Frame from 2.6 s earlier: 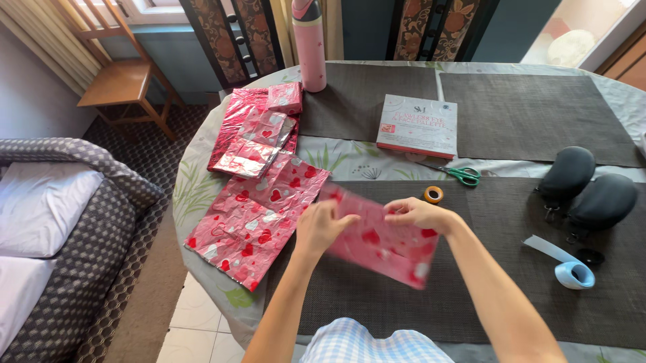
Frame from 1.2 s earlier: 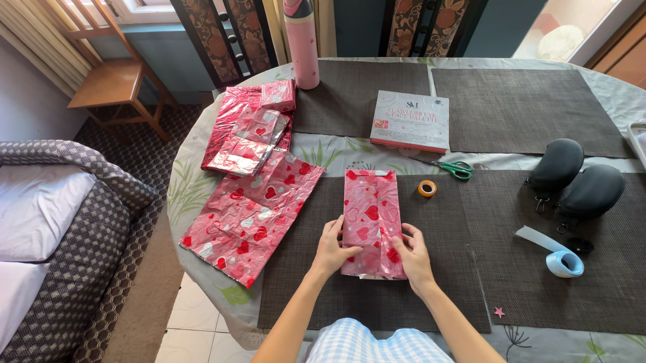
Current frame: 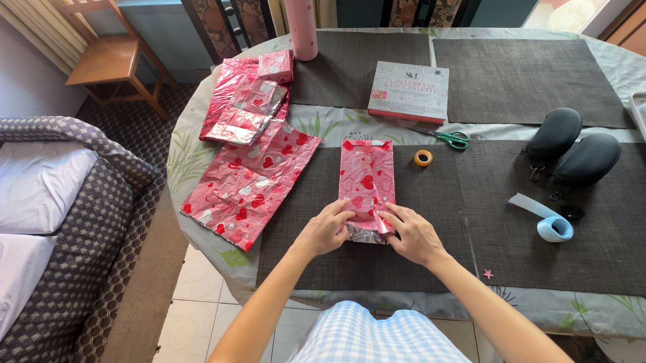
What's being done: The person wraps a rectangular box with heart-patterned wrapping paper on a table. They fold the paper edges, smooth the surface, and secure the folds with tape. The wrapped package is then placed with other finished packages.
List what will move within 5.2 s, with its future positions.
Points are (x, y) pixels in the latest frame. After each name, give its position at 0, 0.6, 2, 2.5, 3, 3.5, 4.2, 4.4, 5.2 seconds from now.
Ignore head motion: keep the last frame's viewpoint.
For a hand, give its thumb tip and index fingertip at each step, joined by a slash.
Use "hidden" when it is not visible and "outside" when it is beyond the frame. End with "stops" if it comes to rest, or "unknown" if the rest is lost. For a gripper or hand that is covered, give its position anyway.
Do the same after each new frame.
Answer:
left hand: (347, 228)/(353, 213) (344, 246)/(347, 225) (334, 232)/(346, 228) (348, 226)/(355, 222) (334, 238)/(346, 224) (344, 232)/(342, 219) (332, 231)/(344, 218) (336, 221)/(342, 212) (340, 216)/(344, 210)
right hand: (388, 235)/(381, 212) (390, 241)/(388, 222) (398, 234)/(390, 231) (389, 232)/(380, 225) (399, 242)/(386, 237) (357, 234)/(348, 220) (356, 242)/(349, 231) (350, 240)/(343, 225) (354, 256)/(344, 244)

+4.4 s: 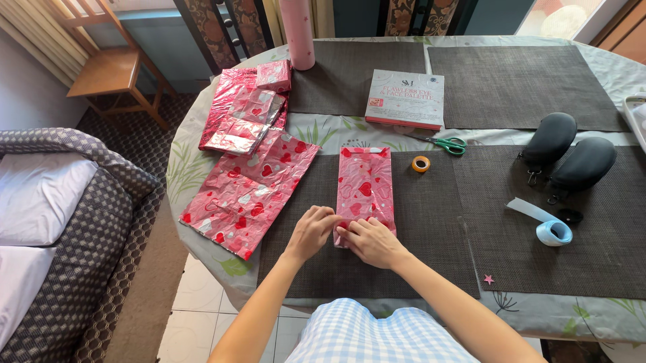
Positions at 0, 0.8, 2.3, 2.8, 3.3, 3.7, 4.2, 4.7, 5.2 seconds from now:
left hand: (334, 227)/(339, 218) (338, 221)/(341, 215) (347, 231)/(352, 221) (352, 234)/(355, 227) (349, 242)/(354, 230) (353, 244)/(352, 234) (359, 248)/(362, 236) (356, 244)/(360, 238) (365, 241)/(361, 231)
right hand: (348, 245)/(341, 230) (352, 261)/(342, 250) (380, 228)/(382, 222) (384, 236)/(378, 228) (387, 245)/(379, 229) (382, 244)/(378, 231) (381, 248)/(376, 234) (378, 248)/(376, 235) (373, 237)/(372, 230)

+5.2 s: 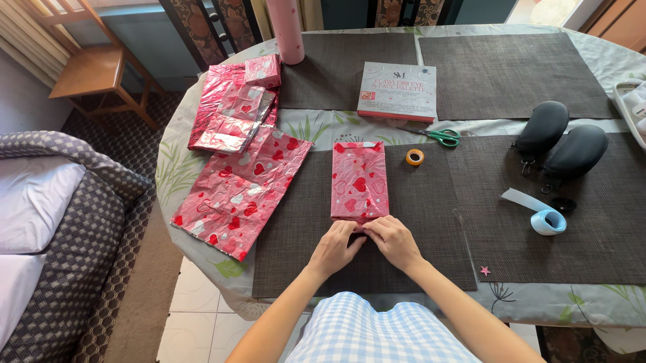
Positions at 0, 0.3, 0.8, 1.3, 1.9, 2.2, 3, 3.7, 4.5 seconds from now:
left hand: (360, 237)/(356, 228) (356, 231)/(356, 226) (356, 225)/(355, 221) (351, 229)/(354, 220) (350, 235)/(354, 228) (348, 236)/(353, 227) (349, 224)/(356, 214) (351, 215)/(354, 209) (354, 210)/(349, 205)
right hand: (368, 233)/(367, 227) (367, 235)/(367, 223) (371, 225)/(372, 216) (368, 224)/(370, 221) (367, 232)/(364, 223) (368, 237)/(368, 223) (373, 224)/(368, 217) (371, 217)/(369, 212) (371, 221)/(376, 215)

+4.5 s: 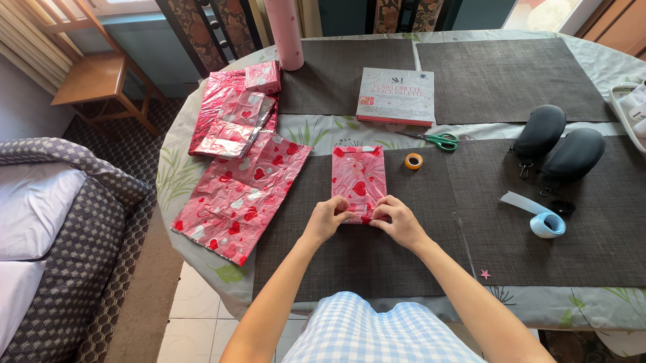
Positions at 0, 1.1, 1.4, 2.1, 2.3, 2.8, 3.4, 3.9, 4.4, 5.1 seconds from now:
left hand: (353, 214)/(348, 209) (351, 232)/(347, 222) (352, 226)/(348, 221) (354, 215)/(351, 210) (353, 214)/(351, 196) (347, 218)/(356, 208) (358, 215)/(359, 209) stops
right hand: (371, 224)/(375, 219) (367, 230)/(370, 222) (369, 231)/(373, 221) (368, 216)/(373, 212) (368, 215)/(370, 201) (366, 220)/(362, 211) (367, 213)/(368, 208) (458, 210)/(461, 203) (455, 210)/(454, 207) (462, 222)/(469, 212)

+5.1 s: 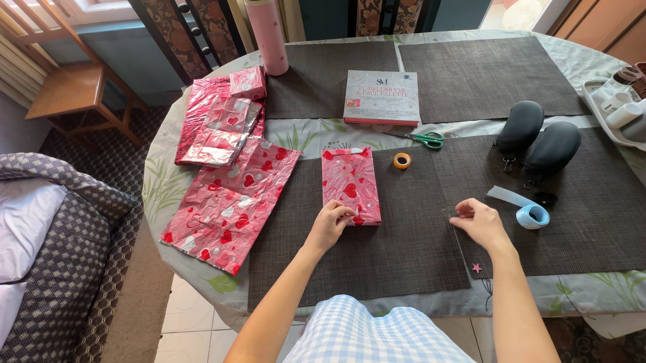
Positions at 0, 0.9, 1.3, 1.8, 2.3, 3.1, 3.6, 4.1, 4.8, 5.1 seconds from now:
small piece of clear tape: (447, 215) (446, 215) (446, 215) (446, 214) (457, 204) (360, 207) (356, 213) (353, 214) (352, 213) hidden
right hand: (453, 221)/(459, 210) (446, 222)/(455, 209) (446, 221)/(451, 206) (447, 219)/(450, 206) (458, 203)/(463, 198) (366, 209)/(366, 201) (362, 213)/(367, 197) (357, 217)/(362, 195) (357, 215)/(360, 199) (358, 215)/(355, 199)

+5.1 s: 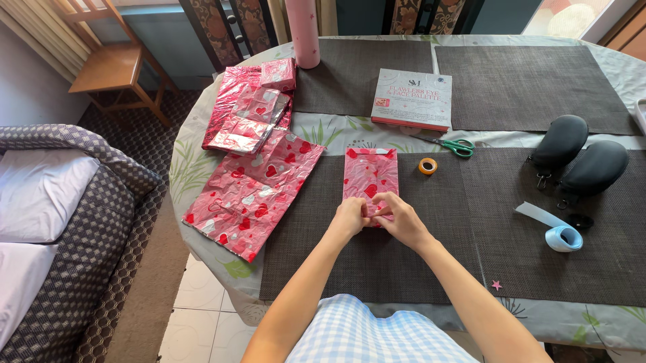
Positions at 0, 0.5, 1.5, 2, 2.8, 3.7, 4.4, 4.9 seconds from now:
rectangular box wrapped in pink heart paper: (370, 188) (370, 188) (371, 188) (371, 189) (368, 185) (416, 241) (419, 250) (377, 211)
left hand: (371, 223)/(362, 215) (373, 224)/(362, 219) (374, 226)/(364, 219) (374, 221)/(366, 218) (373, 213)/(366, 212) (264, 149)/(242, 134) (338, 203)/(324, 185) (356, 206)/(347, 202)
right hand: (377, 218)/(376, 201) (377, 220)/(365, 199) (377, 211)/(380, 201) (375, 210)/(382, 203) (374, 208)/(384, 195) (387, 226)/(385, 215) (419, 227)/(437, 206) (398, 231)/(401, 217)

